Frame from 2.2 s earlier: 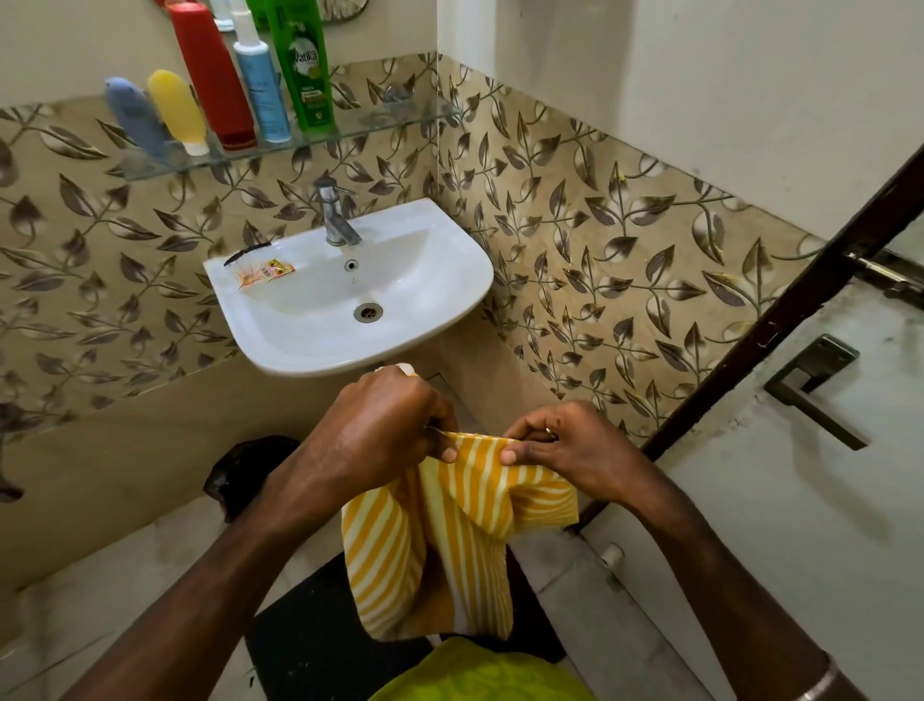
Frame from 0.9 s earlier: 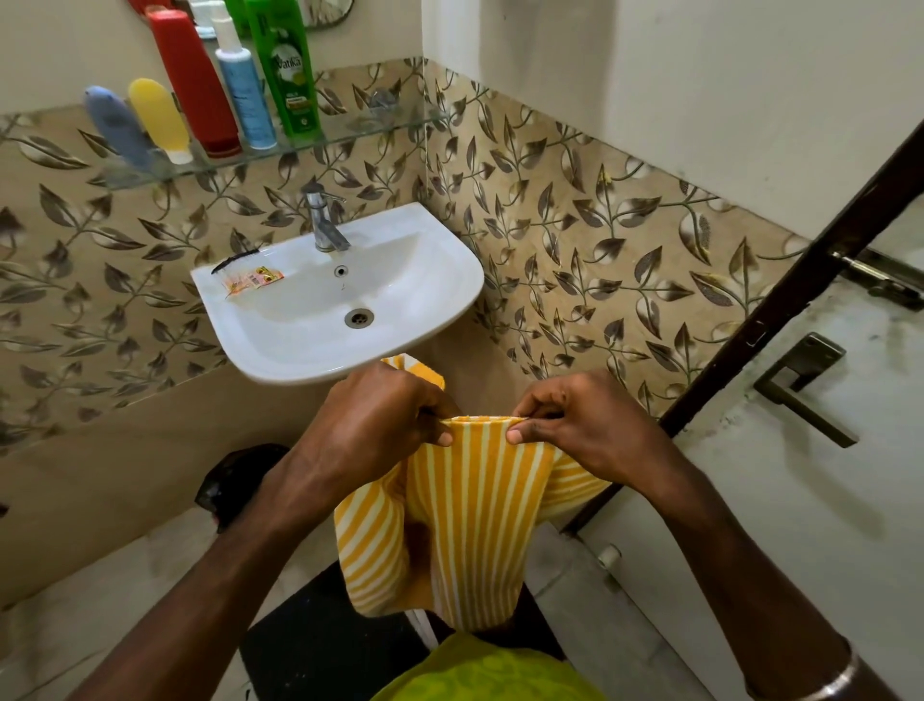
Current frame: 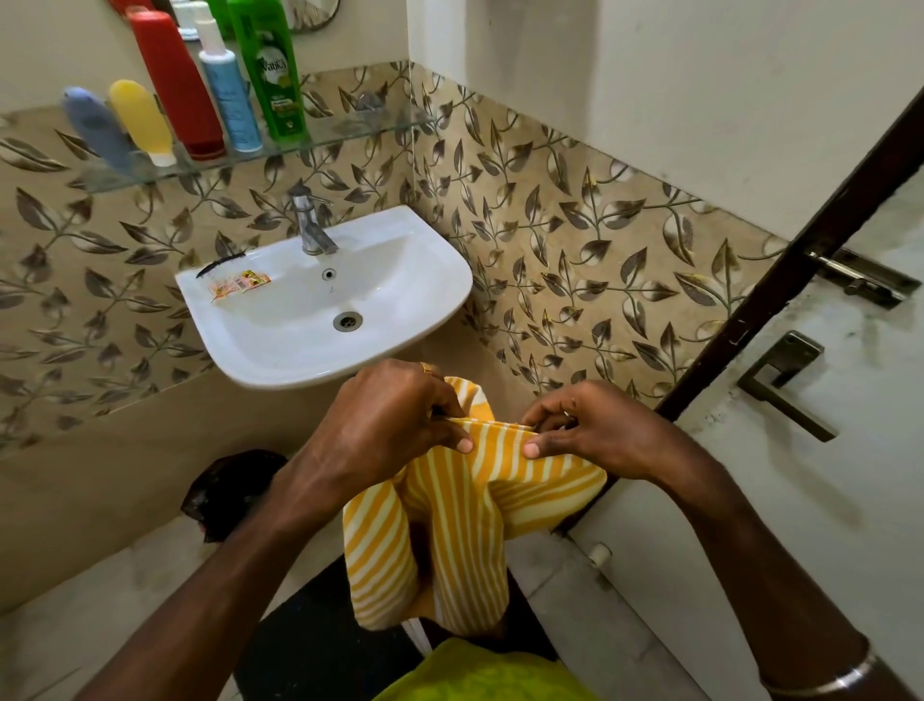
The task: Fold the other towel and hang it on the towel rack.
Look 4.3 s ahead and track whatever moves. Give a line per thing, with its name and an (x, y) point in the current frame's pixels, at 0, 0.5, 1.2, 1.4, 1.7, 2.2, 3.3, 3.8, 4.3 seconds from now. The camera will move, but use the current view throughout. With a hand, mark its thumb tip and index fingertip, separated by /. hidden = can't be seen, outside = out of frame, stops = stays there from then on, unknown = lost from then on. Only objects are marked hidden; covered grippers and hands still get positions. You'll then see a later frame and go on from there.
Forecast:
yellow and white striped towel: (450, 517) (439, 521) (447, 510) (438, 505) (427, 489) (430, 471) (454, 470) (461, 472) (468, 484)
left hand: (478, 440)/(466, 414) (482, 469)/(484, 384) (473, 424)/(471, 403) (472, 418)/(466, 398) (458, 403)/(450, 382) (443, 357)/(435, 341) (455, 319)/(474, 314) (448, 340)/(469, 317) (459, 352)/(466, 331)
right hand: (524, 452)/(516, 432) (499, 431)/(495, 416) (556, 413)/(547, 392) (557, 391)/(554, 374) (563, 389)/(559, 376) (570, 449)/(530, 436) (472, 349)/(465, 338) (466, 358)/(471, 337) (462, 359)/(493, 346)

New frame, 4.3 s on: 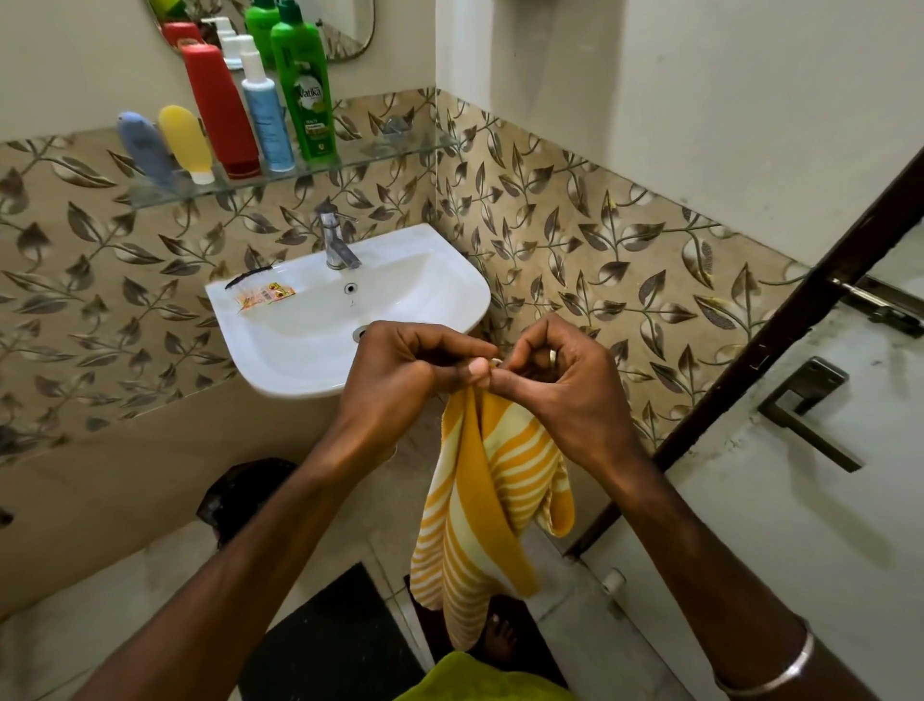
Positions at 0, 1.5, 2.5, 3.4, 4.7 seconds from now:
yellow and white striped towel: (484, 499) (455, 412) (496, 430) (494, 450) (488, 487)
left hand: (478, 368)/(486, 348) (337, 275)/(346, 255) (336, 289)/(346, 276) (358, 316)/(370, 306) (551, 381)/(518, 324)
right hand: (481, 375)/(512, 363) (600, 405)/(593, 358) (630, 361)/(619, 350) (615, 423)/(510, 351) (520, 326)/(520, 284)

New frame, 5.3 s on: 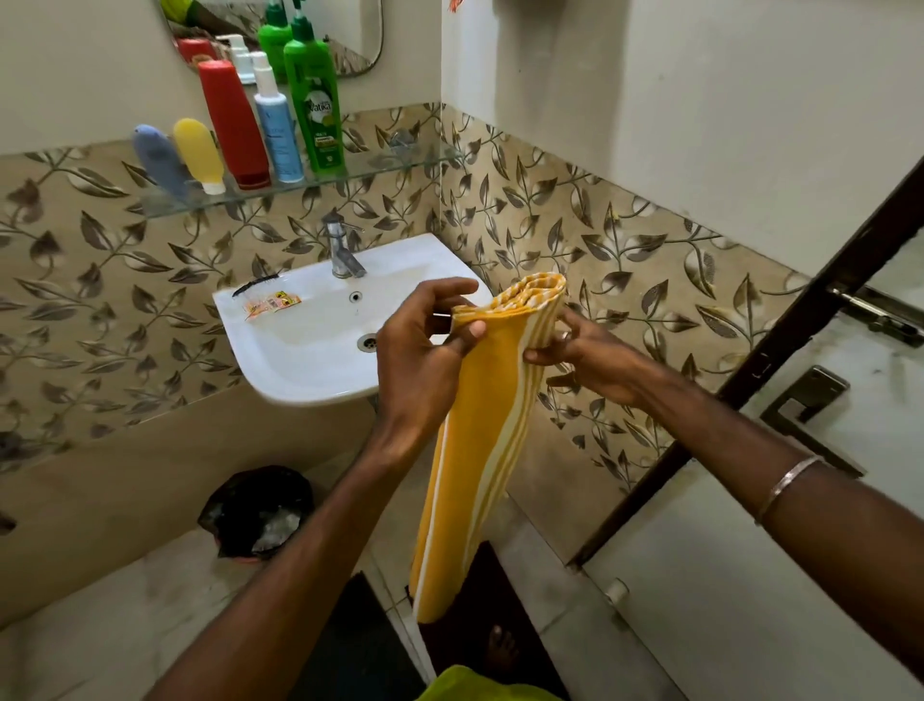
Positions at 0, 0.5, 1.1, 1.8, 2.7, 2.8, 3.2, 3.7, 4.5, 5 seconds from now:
yellow and white striped towel: (481, 426) (453, 388) (477, 422) (432, 398) (470, 405) (474, 402) (500, 351) (577, 153) outside outside
left hand: (482, 325)/(475, 282) (391, 274)/(377, 225) (441, 400)/(456, 365) (397, 278)/(409, 284) (455, 357)/(459, 318) (444, 345)/(447, 319) (453, 283)/(451, 244) outside outside outside
right hand: (531, 368)/(533, 313) (506, 331)/(498, 319) (524, 229)/(512, 236) (496, 360)/(473, 348) (557, 355)/(541, 342) (547, 351)/(541, 334) (576, 271)/(583, 249) (680, 72)/(714, 16) outside outside

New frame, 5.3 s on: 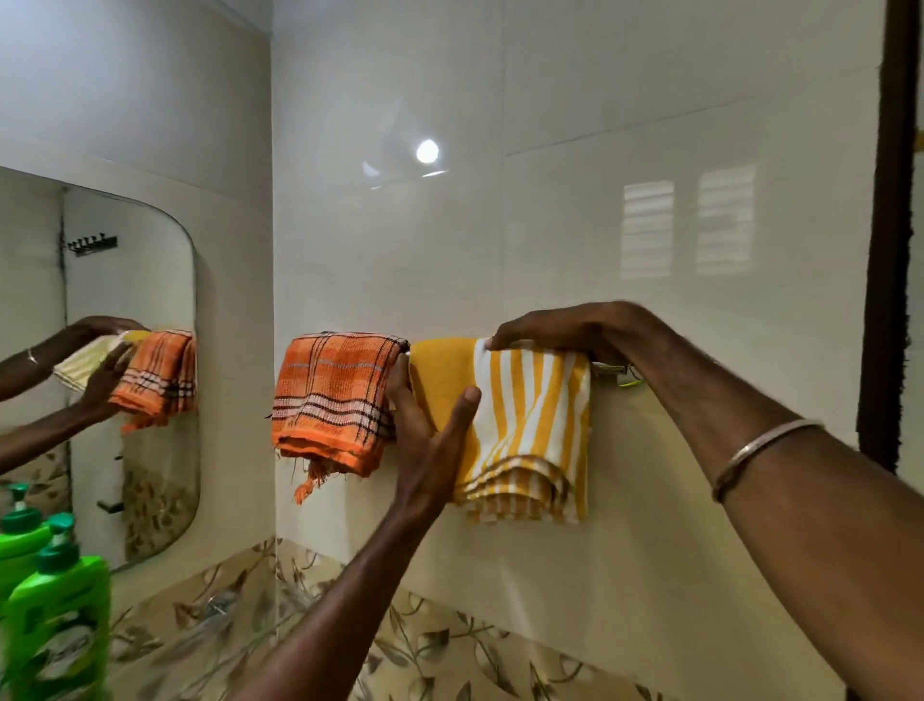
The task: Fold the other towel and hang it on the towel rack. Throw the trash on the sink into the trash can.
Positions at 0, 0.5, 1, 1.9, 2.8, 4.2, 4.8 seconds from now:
yellow and white striped towel: (508, 422) (490, 420) (500, 419) (523, 409) hidden hidden hidden
left hand: (475, 391)/(407, 353) (460, 401)/(457, 405) (448, 436)/(446, 435) (386, 549)/(390, 569) outside outside outside
right hand: (481, 342)/(499, 353) (507, 370)/(545, 329) (497, 440)/(525, 419) (449, 570)/(459, 558) outside unknown

